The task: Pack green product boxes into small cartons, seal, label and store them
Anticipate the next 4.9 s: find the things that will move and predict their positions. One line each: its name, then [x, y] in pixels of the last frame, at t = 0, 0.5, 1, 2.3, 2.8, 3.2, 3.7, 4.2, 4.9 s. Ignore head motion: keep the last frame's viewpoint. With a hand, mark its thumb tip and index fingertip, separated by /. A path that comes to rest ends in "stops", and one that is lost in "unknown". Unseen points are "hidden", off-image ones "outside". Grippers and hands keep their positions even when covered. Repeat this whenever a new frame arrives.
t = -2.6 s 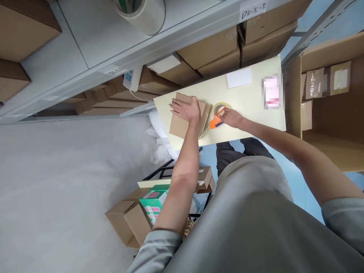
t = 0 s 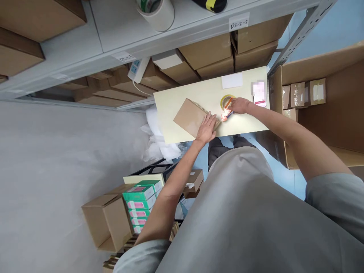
small brown carton: [195, 120] [193, 122] [192, 121] [187, 121] [189, 121] [192, 122] [193, 123] [188, 121] [192, 126]
orange and blue tape dispenser: [227, 107] [227, 112] [226, 108] [212, 95] [216, 99] stops
left hand: [214, 133]/[218, 120] [216, 127]/[216, 122] [216, 126]/[217, 122] [202, 111]/[205, 104] [206, 121]/[205, 111] [215, 129]/[208, 116] [209, 116]/[197, 104] [169, 106]/[174, 114] [181, 124]/[180, 121]
right hand: [232, 110]/[230, 110] [230, 117]/[229, 113] [226, 114]/[229, 109] [212, 104]/[214, 96] [222, 111]/[225, 103] [219, 124]/[216, 124] [221, 116]/[216, 124] [213, 117]/[206, 125] [199, 123]/[211, 122]

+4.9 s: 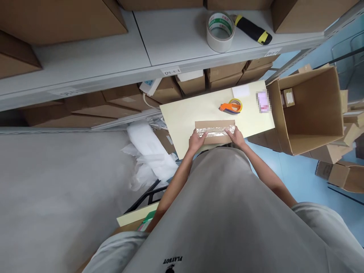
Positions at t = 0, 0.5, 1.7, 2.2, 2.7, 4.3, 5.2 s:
small brown carton: [215, 132] [214, 125] [211, 130] [219, 125] stops
orange and blue tape dispenser: [231, 107] [231, 107] [232, 99] [203, 65] [169, 27] stops
white shipping label: [241, 91] [241, 91] [241, 91] [241, 91] [241, 91] [237, 91] [227, 91]
left hand: [207, 132]/[201, 130] [202, 138]/[198, 128] [234, 116]/[231, 112] [215, 84]/[208, 83] [200, 92]/[195, 85] unknown
right hand: [224, 129]/[230, 126] [225, 135]/[228, 130] [236, 107]/[233, 104] [215, 84]/[205, 67] [177, 42]/[162, 18] [244, 93]/[242, 93] [235, 96]/[229, 88]

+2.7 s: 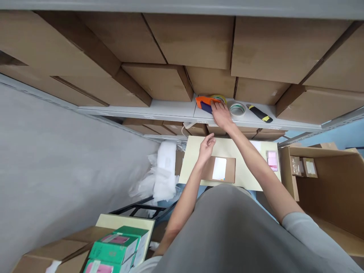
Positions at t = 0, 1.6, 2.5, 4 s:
white shipping label: [255, 146] [251, 144] [241, 142] [237, 154]
right hand: [211, 111]/[208, 101] [257, 147]/[257, 146] [248, 147]/[245, 139] [252, 152]/[244, 159]

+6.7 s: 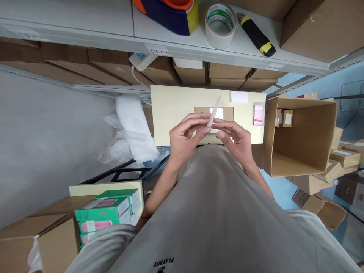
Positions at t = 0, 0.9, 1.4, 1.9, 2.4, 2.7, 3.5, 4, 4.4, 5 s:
white shipping label: [214, 112] [219, 123] [221, 124] [220, 123] [219, 124] [218, 123] [220, 121] [221, 121] [220, 118] [179, 119]
left hand: [213, 131]/[209, 122] [218, 138]/[213, 134] [221, 140]/[215, 135] [219, 138]/[213, 134] [218, 141]/[214, 134] [216, 140]/[213, 132] [216, 134]/[215, 129] [218, 131]/[217, 126] [219, 132]/[216, 126] [161, 116]/[166, 125]
right hand: [217, 133]/[212, 127] [217, 140]/[215, 134] [220, 141]/[216, 136] [221, 138]/[216, 135] [215, 141]/[213, 132] [214, 139]/[212, 133] [213, 131]/[216, 133] [217, 126]/[220, 131] [213, 126]/[218, 131] [207, 123]/[208, 123]

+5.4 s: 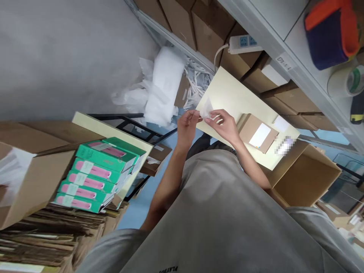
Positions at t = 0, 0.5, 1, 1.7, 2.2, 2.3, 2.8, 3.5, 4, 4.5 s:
white shipping label: [205, 111] [152, 106] [153, 103] [244, 138] [262, 156] [265, 160] [287, 153] [278, 147] [265, 140] [263, 138]
label backing paper: [208, 108] [188, 95] hidden hidden hidden hidden hidden hidden hidden hidden
left hand: [200, 111]/[199, 117] [136, 112]/[146, 120] [161, 110]/[166, 116] [230, 144]/[229, 145] [252, 163]/[250, 164] [254, 164]/[253, 165] [261, 150]/[255, 146] [266, 141]/[258, 139] [253, 136]/[251, 137] [252, 136]/[250, 137]
right hand: [204, 118]/[211, 117] [197, 85]/[203, 96] [194, 89]/[198, 93] [252, 140]/[247, 140] [251, 156]/[244, 158] [255, 157]/[248, 157] [284, 158]/[275, 158] [274, 147]/[270, 149] [262, 141]/[261, 144] [260, 141]/[259, 143]

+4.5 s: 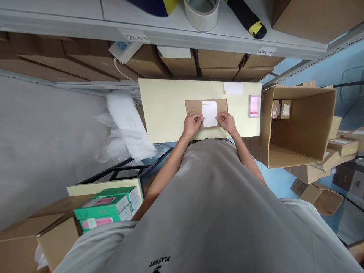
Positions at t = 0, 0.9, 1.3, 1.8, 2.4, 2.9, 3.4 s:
left hand: [203, 118]/[203, 120] [202, 118]/[203, 120] [203, 118]/[203, 120] [207, 119]/[202, 119] [202, 107]/[199, 116] [211, 119]/[212, 111] [211, 116]/[207, 103]
right hand: [216, 117]/[217, 120] [216, 117]/[217, 120] [216, 118]/[217, 120] [212, 116]/[217, 120] [205, 114]/[206, 105] [210, 126]/[207, 114] [213, 122]/[211, 112]

